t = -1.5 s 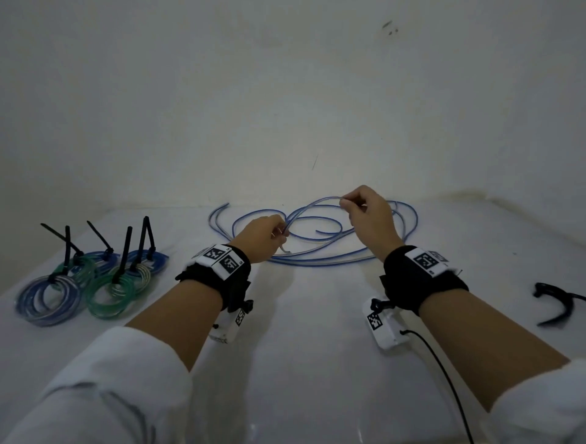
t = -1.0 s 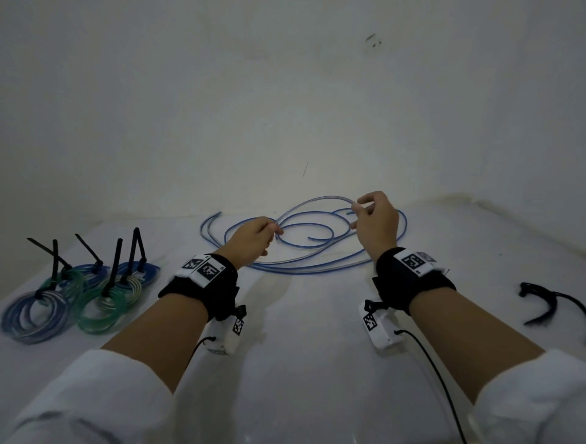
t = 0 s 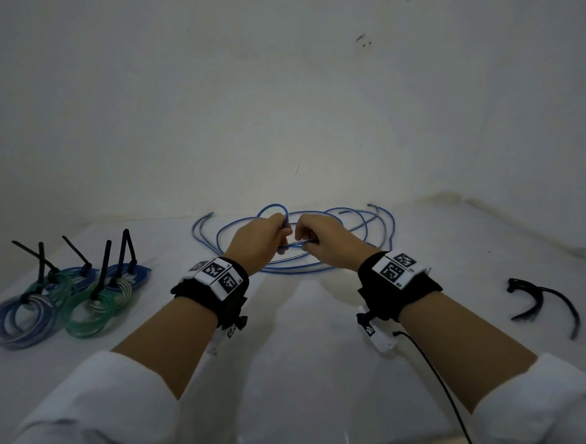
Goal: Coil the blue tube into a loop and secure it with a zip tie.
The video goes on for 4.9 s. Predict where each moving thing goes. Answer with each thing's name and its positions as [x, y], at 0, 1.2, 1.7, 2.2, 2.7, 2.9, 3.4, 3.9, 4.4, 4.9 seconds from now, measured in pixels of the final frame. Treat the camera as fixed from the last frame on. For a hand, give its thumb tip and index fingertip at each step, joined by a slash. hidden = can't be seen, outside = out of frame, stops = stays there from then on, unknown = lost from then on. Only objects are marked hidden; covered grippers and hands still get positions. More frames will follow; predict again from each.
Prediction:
blue tube: [282, 220] [281, 215] [293, 235] [285, 229] [285, 229] [285, 230] [282, 228] [271, 212] [272, 196] [260, 193]
left hand: [286, 226]/[284, 233] [263, 192]/[273, 202] [283, 229]/[282, 239] [278, 214]/[278, 223] [274, 220]/[273, 235] [278, 223]/[281, 237] [280, 223]/[283, 237] [261, 198]/[274, 206] [259, 183]/[275, 186] [257, 192]/[262, 189]
right hand: [305, 245]/[300, 239] [319, 243]/[307, 246] [306, 234]/[306, 231] [293, 238]/[296, 231] [299, 235]/[302, 228] [294, 235]/[296, 236] [293, 226]/[288, 225] [318, 218]/[315, 217] [313, 228]/[303, 226] [310, 231]/[305, 235]

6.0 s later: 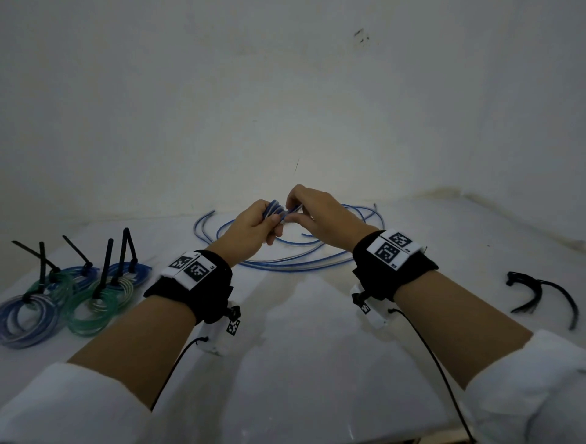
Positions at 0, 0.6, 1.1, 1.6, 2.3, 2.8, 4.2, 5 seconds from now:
blue tube: [277, 212] [270, 198] [262, 200] [274, 201] [311, 222] [349, 230] [464, 248] [342, 224]
black zip tie: [566, 293] [566, 293] [566, 293] [566, 293] [566, 293] [566, 293] [565, 286] [368, 192]
left hand: [276, 213]/[280, 218] [261, 188]/[269, 191] [252, 189]/[260, 190] [267, 195]/[274, 197] [313, 208]/[311, 217] [345, 209]/[345, 223] [457, 217]/[461, 238] [333, 197]/[329, 203]
right hand: [286, 216]/[292, 209] [311, 222]/[307, 206] [295, 230]/[291, 228] [281, 231]/[284, 235] [321, 216]/[313, 204] [355, 214]/[352, 216] [572, 291]/[574, 296] [365, 200]/[364, 196]

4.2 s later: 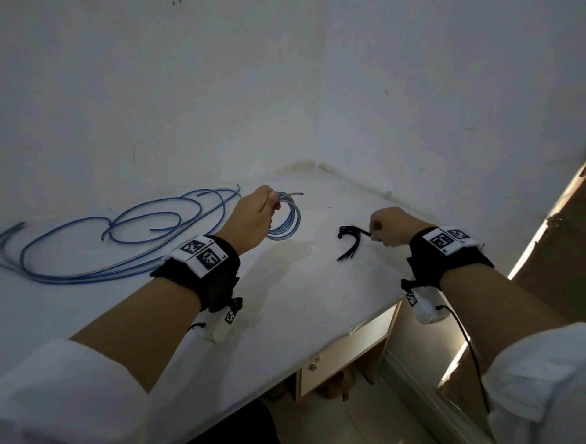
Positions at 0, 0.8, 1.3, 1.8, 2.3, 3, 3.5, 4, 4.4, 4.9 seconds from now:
blue tube: [283, 216] [163, 213] [98, 206] [74, 204] [79, 215] [93, 220] [97, 229] [106, 225] [68, 205] outside
black zip tie: [364, 232] [175, 174] [97, 173] [90, 196] [88, 204] [98, 206] [107, 200] [106, 194] [33, 167] outside
left hand: [273, 189]/[278, 208] [146, 185]/[144, 193] [80, 183]/[79, 184] [68, 182]/[62, 177] [73, 189]/[72, 187] [93, 201]/[94, 198] [93, 203]/[103, 199] [88, 196]/[99, 199] [44, 176]/[44, 176] outside
right hand: [373, 234]/[374, 237] [176, 184]/[173, 180] [100, 169]/[100, 170] [93, 182]/[99, 179] [99, 195]/[103, 198] [101, 196]/[99, 192] [119, 179]/[120, 176] [119, 174]/[115, 171] [88, 167]/[90, 171] outside

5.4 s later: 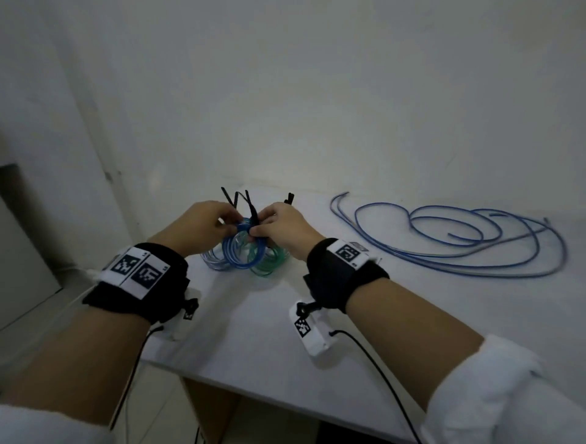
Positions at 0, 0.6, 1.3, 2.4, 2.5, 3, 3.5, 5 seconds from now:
blue tube: [244, 247] [213, 257] [228, 259] stops
black zip tie: [252, 211] [224, 228] [259, 239] stops
blue tube: [453, 265] [453, 265] [453, 265] [464, 236] [472, 231] [495, 188] [502, 183] [506, 196]
left hand: [234, 227]/[240, 219] [207, 235]/[204, 229] [385, 210]/[384, 205] [429, 229]/[424, 226] [430, 225]/[424, 225] [407, 212]/[405, 217] [416, 212]/[413, 220] [455, 189]/[464, 204]
right hand: [247, 235]/[256, 222] [236, 233]/[233, 232] [424, 256]/[422, 246] [470, 238]/[466, 230] [487, 219]/[475, 220] [524, 200]/[509, 201] [545, 201]/[527, 192] [486, 206]/[494, 204]

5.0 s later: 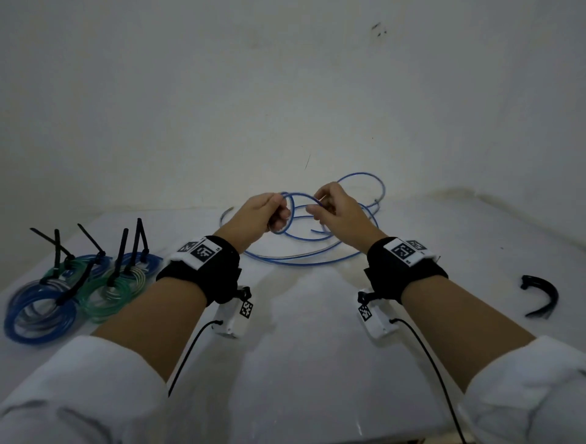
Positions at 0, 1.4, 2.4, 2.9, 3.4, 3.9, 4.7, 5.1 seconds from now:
blue tube: [302, 198] [294, 206] [309, 201] [303, 219] [298, 194] [290, 194] [300, 210] [298, 210]
left hand: [280, 194]/[287, 207] [287, 212]/[287, 222] [292, 209]/[296, 222] [299, 208]/[305, 218] [286, 185]/[297, 189] [284, 188]/[291, 187] [295, 210]/[297, 219] [292, 207]/[294, 217]
right hand: [310, 205]/[316, 202] [309, 213]/[308, 210] [317, 218]/[314, 219] [329, 213]/[323, 216] [344, 219]/[339, 216] [312, 225]/[309, 233] [320, 218]/[316, 219] [308, 217]/[317, 220]

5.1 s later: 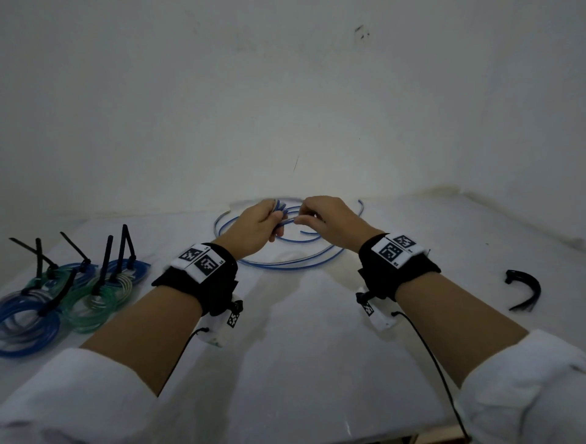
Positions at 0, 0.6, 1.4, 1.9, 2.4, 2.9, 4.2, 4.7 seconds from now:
blue tube: [285, 212] [290, 219] [278, 184] [273, 183] [284, 209] [288, 207] [285, 201] [282, 194]
left hand: [279, 210]/[281, 219] [282, 206]/[285, 218] [268, 169]/[283, 169] [275, 186]/[277, 181] [280, 209]/[282, 215] [282, 203]/[287, 211] [279, 195]/[293, 193] [275, 186]/[287, 179]
right hand: [295, 219]/[304, 222] [310, 205]/[308, 203] [312, 218]/[303, 219] [306, 218]/[302, 219] [312, 217]/[300, 215] [303, 205]/[301, 198] [316, 209]/[312, 209] [296, 210]/[298, 213]

